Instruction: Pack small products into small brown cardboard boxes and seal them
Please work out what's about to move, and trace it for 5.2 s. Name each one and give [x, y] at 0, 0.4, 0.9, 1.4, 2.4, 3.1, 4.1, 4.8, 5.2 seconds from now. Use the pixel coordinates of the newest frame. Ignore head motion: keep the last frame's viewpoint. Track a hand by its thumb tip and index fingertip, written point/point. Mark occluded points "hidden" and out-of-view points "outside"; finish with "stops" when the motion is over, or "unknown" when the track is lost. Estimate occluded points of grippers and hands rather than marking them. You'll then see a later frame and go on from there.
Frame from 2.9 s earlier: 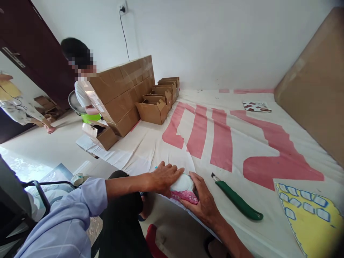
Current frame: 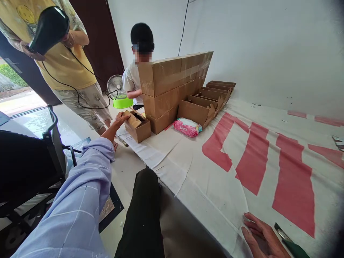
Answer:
small brown cardboard box: [137, 125] [148, 132] [192, 166] [205, 176] [212, 192] [212, 187] [213, 188] [214, 193] [216, 201]
left hand: [130, 115]/[126, 113] [139, 123]/[134, 121] [176, 161]/[167, 152] [190, 178]/[188, 160] [197, 179]/[199, 167] [195, 176]/[194, 158] [195, 180]/[195, 158] [195, 187]/[196, 168] [187, 209]/[201, 169]
right hand: [244, 227]/[244, 217] [243, 225]/[244, 215] [239, 219]/[240, 202] [236, 209]/[241, 189] [266, 227]/[269, 205] [265, 221]/[259, 202] [271, 208]/[259, 199] [283, 228]/[274, 220] outside

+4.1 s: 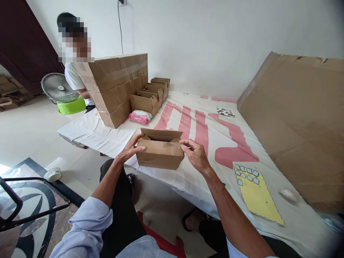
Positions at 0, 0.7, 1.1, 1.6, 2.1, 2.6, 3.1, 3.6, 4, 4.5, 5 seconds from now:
small brown cardboard box: [160, 150] [159, 152] [160, 156] [160, 157] [160, 157] [160, 158] [162, 160] [161, 161] [163, 161] stops
left hand: [145, 147]/[145, 134] [143, 150]/[145, 139] [141, 166]/[148, 139] [145, 164]/[147, 144] [145, 165]/[142, 141] [145, 168]/[142, 157] [146, 167]/[143, 155] [145, 165]/[145, 157] [147, 163]/[147, 153] [149, 161]/[149, 152] [150, 161]/[150, 150]
right hand: [181, 145]/[178, 144] [183, 150]/[182, 149] [188, 169]/[186, 172] [190, 169]/[188, 172] [186, 159]/[184, 158] [187, 169]/[185, 168] [177, 150]/[179, 154] [176, 154]/[178, 151] [178, 151]/[175, 148] [176, 156]/[174, 151] [177, 156]/[174, 150]

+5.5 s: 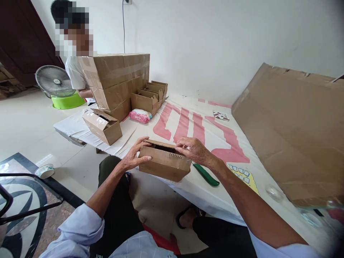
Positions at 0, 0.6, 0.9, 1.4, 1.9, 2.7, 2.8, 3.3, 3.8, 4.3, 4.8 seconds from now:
small brown cardboard box: [164, 161] [157, 161] [157, 160] [155, 161] [157, 162] stops
right hand: [176, 147]/[177, 151] [177, 146]/[179, 150] [197, 146]/[196, 148] [290, 194]/[279, 193] [280, 200]/[271, 199] [284, 196]/[274, 194] [285, 196]/[275, 194] [276, 203]/[267, 202] [267, 204]/[264, 198] [274, 204]/[265, 201] [268, 199]/[264, 197]

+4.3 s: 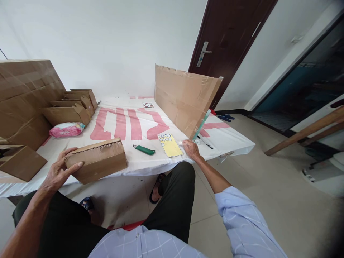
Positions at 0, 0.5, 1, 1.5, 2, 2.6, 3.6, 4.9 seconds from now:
left hand: [83, 161]/[80, 154] [83, 161]/[80, 154] [84, 161]/[79, 154] [84, 161]/[80, 154] [83, 161]/[80, 155] [83, 161]/[80, 153] [85, 163]/[84, 154] [88, 178]/[80, 151]
right hand: [183, 143]/[181, 144] [181, 143]/[180, 143] [180, 142]/[178, 140] [181, 143]/[179, 139] [181, 141]/[179, 138] [183, 140]/[182, 138] unknown

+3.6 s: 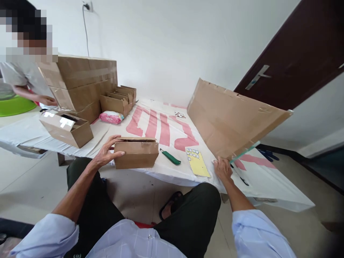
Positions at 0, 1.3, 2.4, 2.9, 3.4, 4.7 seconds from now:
small brown cardboard box: [136, 153] [133, 153] [132, 153] [133, 153] [135, 152] [135, 135]
purple tissue pack: hidden [134, 152] [137, 152] [137, 150] [136, 151] [163, 133]
left hand: [126, 151]/[124, 143] [123, 164]/[124, 140] [125, 165]/[127, 142] [127, 164]/[128, 143] [128, 166]/[128, 142] [127, 146]/[123, 123]

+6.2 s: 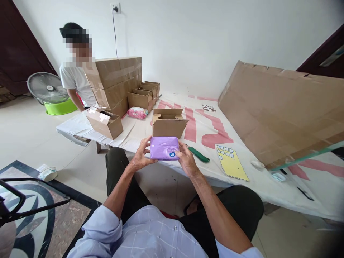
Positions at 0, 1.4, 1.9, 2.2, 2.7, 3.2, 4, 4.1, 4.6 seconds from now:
purple tissue pack: [164, 148] [166, 152] [160, 146] [162, 146] [172, 131] [165, 136] [164, 139] [163, 138] [154, 146]
left hand: [158, 161]/[152, 136] [161, 158]/[159, 151] [152, 144]/[151, 140] [158, 150]/[156, 140] [161, 144]/[157, 124] [160, 144]/[160, 132] [160, 145]/[159, 135] [160, 144]/[159, 134] [150, 151]/[151, 140]
right hand: [174, 150]/[174, 141] [172, 158]/[171, 148] [172, 151]/[172, 144] [170, 148]/[170, 143] [182, 140]/[184, 127] [172, 141]/[172, 134] [171, 143]/[170, 137] [171, 142]/[171, 136] [171, 145]/[175, 135]

